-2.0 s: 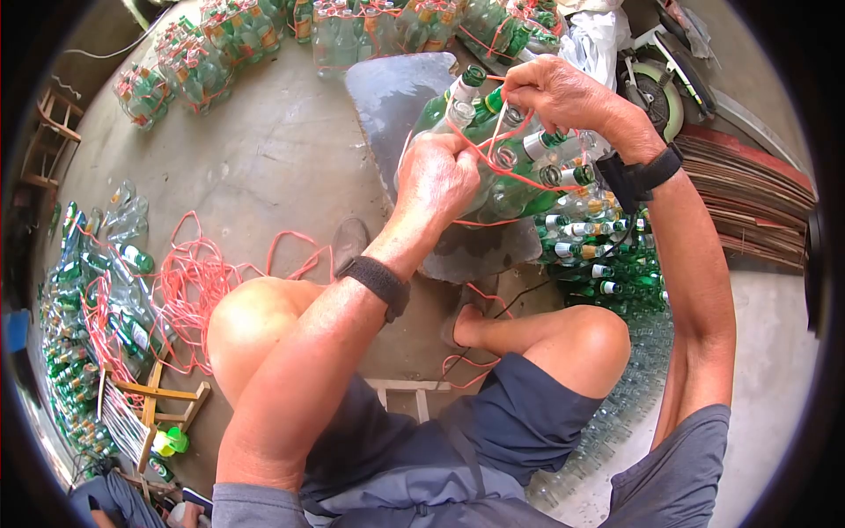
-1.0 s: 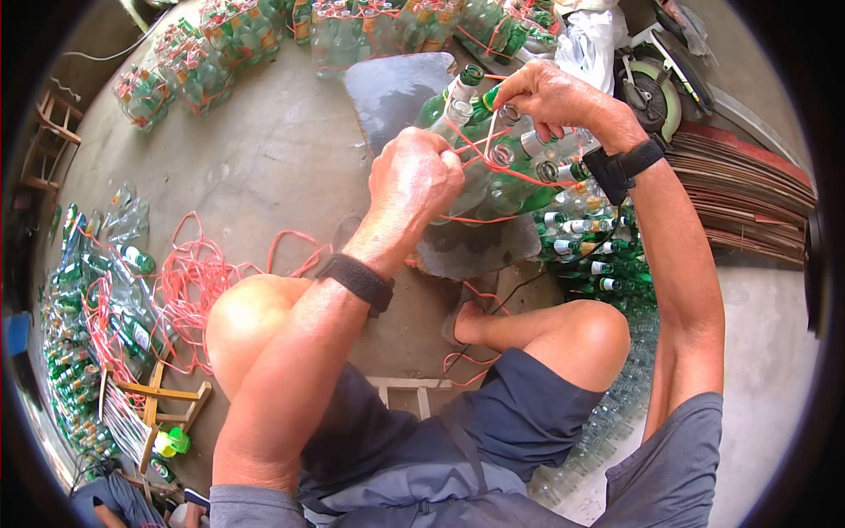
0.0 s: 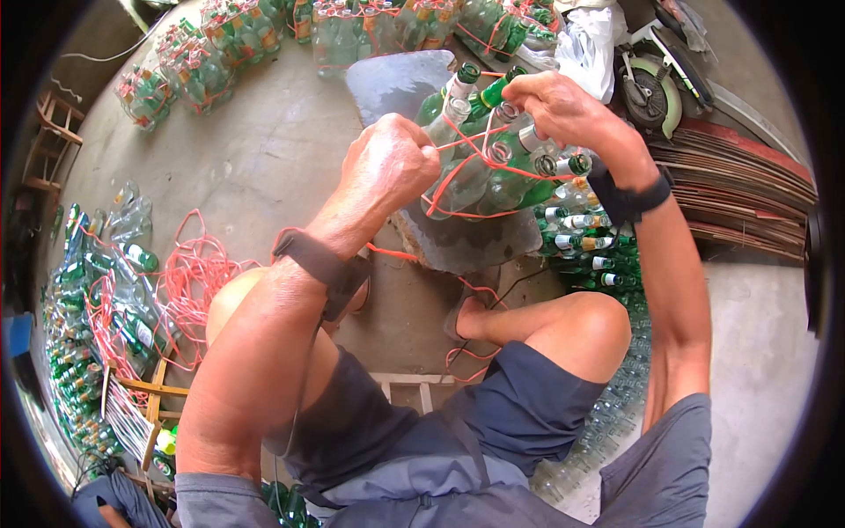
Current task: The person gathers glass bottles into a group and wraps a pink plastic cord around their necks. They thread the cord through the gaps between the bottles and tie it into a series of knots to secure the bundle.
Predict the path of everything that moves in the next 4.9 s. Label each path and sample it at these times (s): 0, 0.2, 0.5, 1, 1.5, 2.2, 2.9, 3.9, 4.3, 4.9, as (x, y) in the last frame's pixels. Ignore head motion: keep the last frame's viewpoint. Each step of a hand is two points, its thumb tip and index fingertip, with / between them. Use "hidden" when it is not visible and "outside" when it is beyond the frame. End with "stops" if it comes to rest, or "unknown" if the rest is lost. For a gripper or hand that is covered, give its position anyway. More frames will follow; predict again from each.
bundle of glass bottles: (496, 150) (490, 144) (493, 143) (493, 141) (487, 145) (503, 157) (514, 156) (513, 147) (507, 147) (502, 150)
pink plastic cord: (470, 148) (464, 144) (461, 142) (462, 141) (460, 143) (499, 178) (508, 174) (497, 155) (491, 150) (497, 171)
left hand: (424, 151)/(424, 154) (425, 148)/(417, 155) (430, 149)/(417, 161) (428, 156)/(429, 162) (429, 158)/(430, 165) (473, 198)/(469, 202) (496, 129)/(490, 136) (488, 119)/(480, 117) (479, 121)/(471, 121) (460, 137)/(459, 134)
right hand: (519, 110)/(505, 112) (482, 143)/(512, 89) (468, 149)/(517, 96) (475, 146)/(510, 101) (472, 157)/(511, 99) (518, 178)/(518, 116) (516, 183)/(515, 120) (504, 151)/(517, 119) (503, 143)/(517, 119) (497, 149)/(512, 120)

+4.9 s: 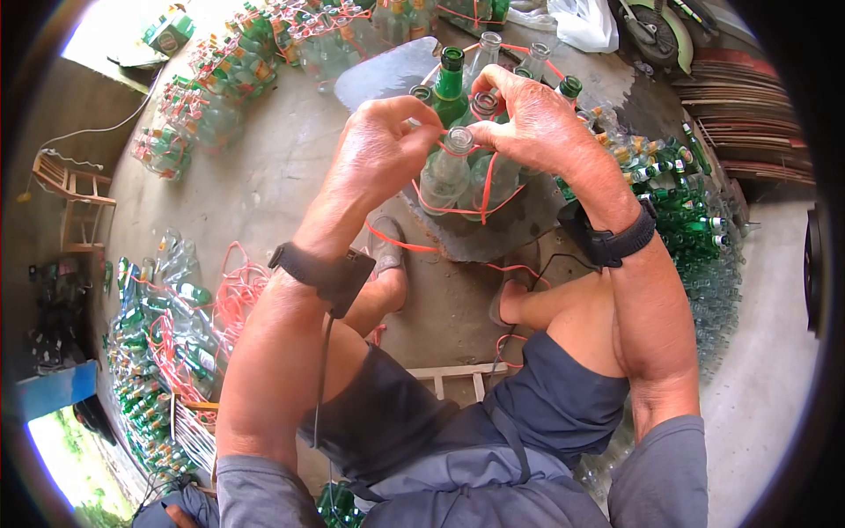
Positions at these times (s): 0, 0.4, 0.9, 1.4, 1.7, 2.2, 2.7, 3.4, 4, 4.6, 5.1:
bundle of glass bottles: (481, 129) (481, 131) (482, 132) (485, 129) (488, 131) (497, 128) (502, 124) (501, 125) (492, 133) (479, 134) (467, 134)
pink plastic cord: (481, 153) (478, 152) (480, 147) (482, 146) (485, 148) (489, 165) (506, 154) (495, 171) (513, 188) (503, 183) (492, 184)
left hand: (430, 129)/(432, 126) (433, 142)/(431, 139) (437, 142)/(433, 142) (443, 142)/(441, 139) (445, 139)/(450, 141) (480, 173)/(490, 167) (483, 168)/(490, 162) (492, 173)/(499, 169) (506, 193)/(511, 191) (491, 183)/(490, 189) (484, 182)/(478, 212)
right hand: (473, 130)/(483, 94) (478, 134)/(480, 95) (511, 158)/(499, 95) (523, 159)/(525, 135) (525, 159)/(529, 139) (557, 150)/(546, 130) (566, 123)/(568, 77) (550, 108)/(553, 87) (561, 92)/(555, 75) (525, 175)/(503, 185) (527, 177)/(506, 190)

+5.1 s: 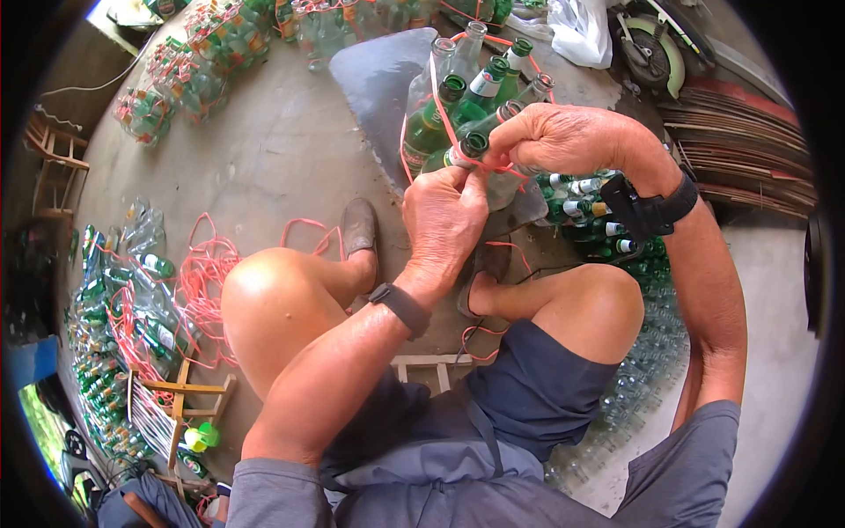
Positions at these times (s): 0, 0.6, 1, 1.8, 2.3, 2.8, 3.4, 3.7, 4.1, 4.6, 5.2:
pink plastic cord: (486, 165) (479, 163) (477, 162) (501, 159) (512, 159) (516, 145) (512, 145) (511, 144) (508, 144) (505, 150) (494, 160)
left hand: (478, 163)/(468, 192) (474, 170)/(474, 177) (482, 171)/(480, 188) (492, 169)/(493, 189) (503, 169)/(502, 186) (503, 167)/(505, 180) (500, 171)/(507, 184) (502, 170)/(509, 185) (501, 170)/(503, 187) (487, 186)/(492, 202) (467, 197)/(471, 215)
right hand: (523, 161)/(500, 172) (519, 164)/(506, 159) (526, 165)/(509, 153) (541, 144)/(546, 138) (549, 136)/(563, 123) (538, 110)/(542, 99) (520, 96)/(519, 94) (516, 94)/(517, 98) (505, 94)/(509, 99) (502, 100)/(505, 102) (505, 93)/(502, 86)

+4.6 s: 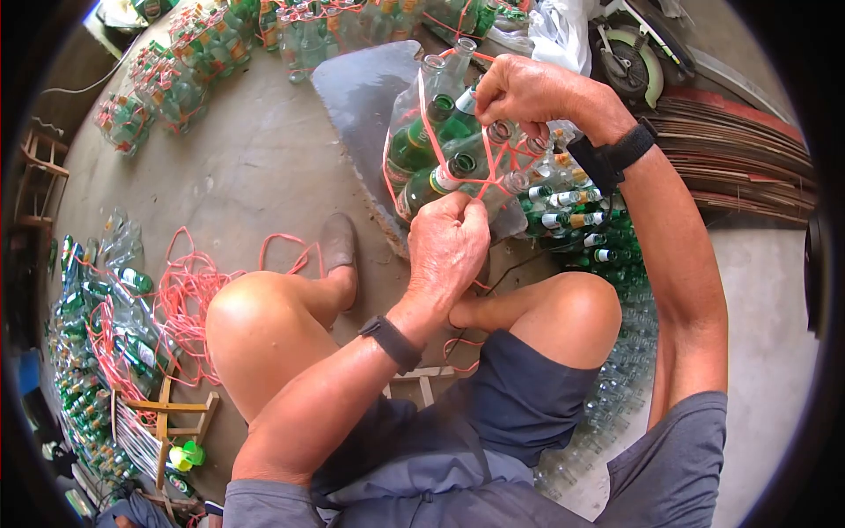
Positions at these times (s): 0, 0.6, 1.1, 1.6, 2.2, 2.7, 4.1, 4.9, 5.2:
bundle of glass bottles: (461, 139) (457, 140) (458, 141) (467, 141) (478, 143) (477, 143) (459, 137) (451, 137) (449, 140)
pink plastic cord: (490, 169) (479, 180) (465, 186) (463, 185) (471, 168) (465, 166) (459, 160) (478, 189) (476, 188)
left hand: (472, 206)/(477, 221) (452, 217)/(456, 235) (443, 211)/(450, 228) (442, 209)/(445, 222) (455, 127)/(445, 130) (433, 138)/(429, 138) (431, 163)/(437, 160) (481, 194)/(491, 184) (472, 193)/(478, 188)
right hand: (488, 119)/(490, 120) (492, 112)/(489, 105) (488, 168)/(492, 119) (487, 169)/(490, 117) (487, 173)/(487, 122) (488, 163)/(494, 137) (493, 176)/(529, 121) (532, 155)/(523, 109) (514, 162)/(500, 156)

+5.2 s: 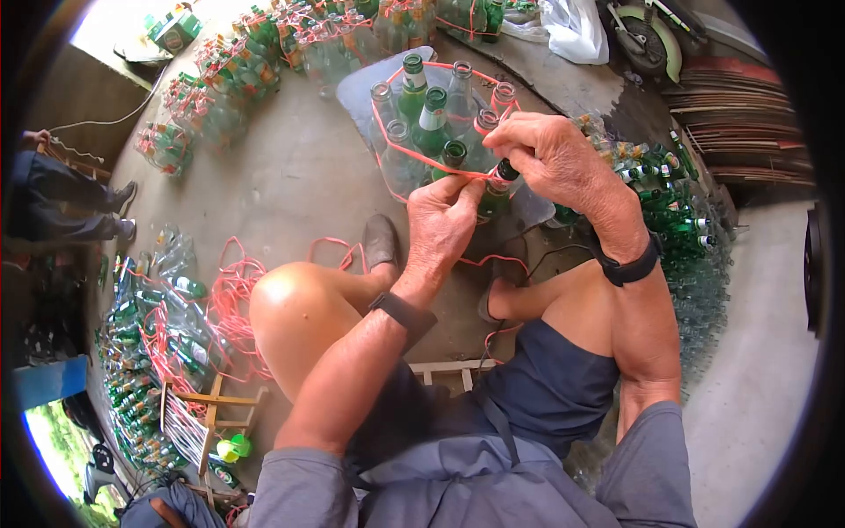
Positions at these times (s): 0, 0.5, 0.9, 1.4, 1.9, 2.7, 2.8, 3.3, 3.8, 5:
bundle of glass bottles: (449, 135) (444, 136) (441, 136) (439, 135) (437, 136) (432, 138) (433, 139) (428, 138) (432, 137) (438, 134)
pink plastic cord: (483, 176) (478, 173) (475, 174) (476, 174) (469, 170) (478, 171) (480, 170) (483, 167) (488, 165) (496, 150)
left hand: (479, 181)/(486, 176) (469, 178)/(466, 179) (462, 173)/(455, 189) (463, 178)/(457, 192) (461, 176)/(457, 192) (478, 174)/(475, 188) (476, 173)/(475, 186) (481, 175)/(480, 185) (483, 174)/(486, 182) (484, 173)/(489, 179)
right hand: (509, 146)/(496, 142) (496, 162)/(485, 167) (498, 169)/(479, 179) (499, 167)/(476, 180) (501, 171)/(484, 161) (510, 147)/(502, 141) (514, 143)/(509, 135) (515, 151)/(519, 134) (499, 146)/(510, 134) (504, 100)/(506, 96)

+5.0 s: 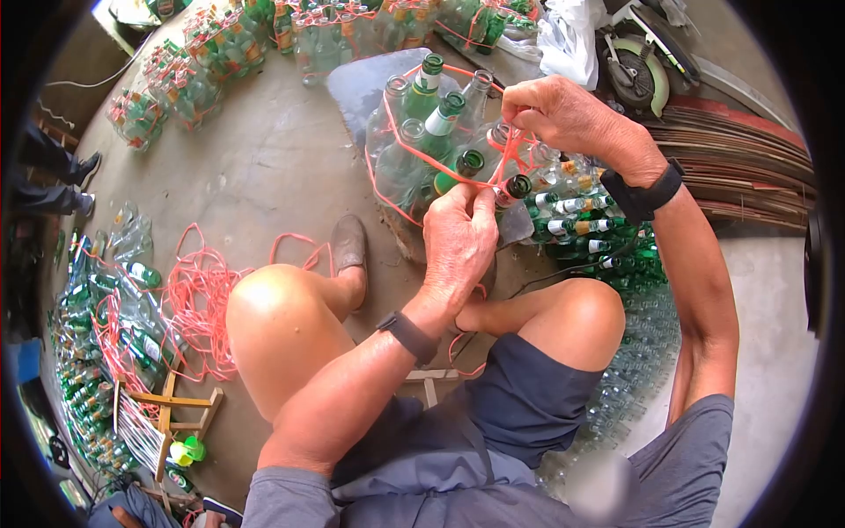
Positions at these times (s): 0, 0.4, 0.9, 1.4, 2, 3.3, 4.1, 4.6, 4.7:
bundle of glass bottles: (446, 143) (448, 142) (450, 142) (450, 142) (450, 143) (473, 152) (468, 156) (462, 154) (460, 153)
pink plastic cord: (503, 168) (500, 168) (496, 167) (490, 171) (479, 186) (497, 178) (471, 174) stops
left hand: (489, 189)/(489, 195) (487, 190)/(490, 190) (487, 191)/(496, 189) (477, 197)/(484, 204) (464, 208)/(474, 218) (483, 167)/(464, 172) (436, 148)/(431, 151) (435, 161)/(430, 161) (433, 161)/(430, 158)
right hand: (520, 119)/(523, 116) (514, 114)/(510, 112) (509, 115)/(503, 112) (503, 125)/(492, 120) (501, 152)/(512, 138) (488, 189)/(496, 136) (479, 178)/(498, 151) (484, 183)/(494, 128) (486, 185)/(495, 129)

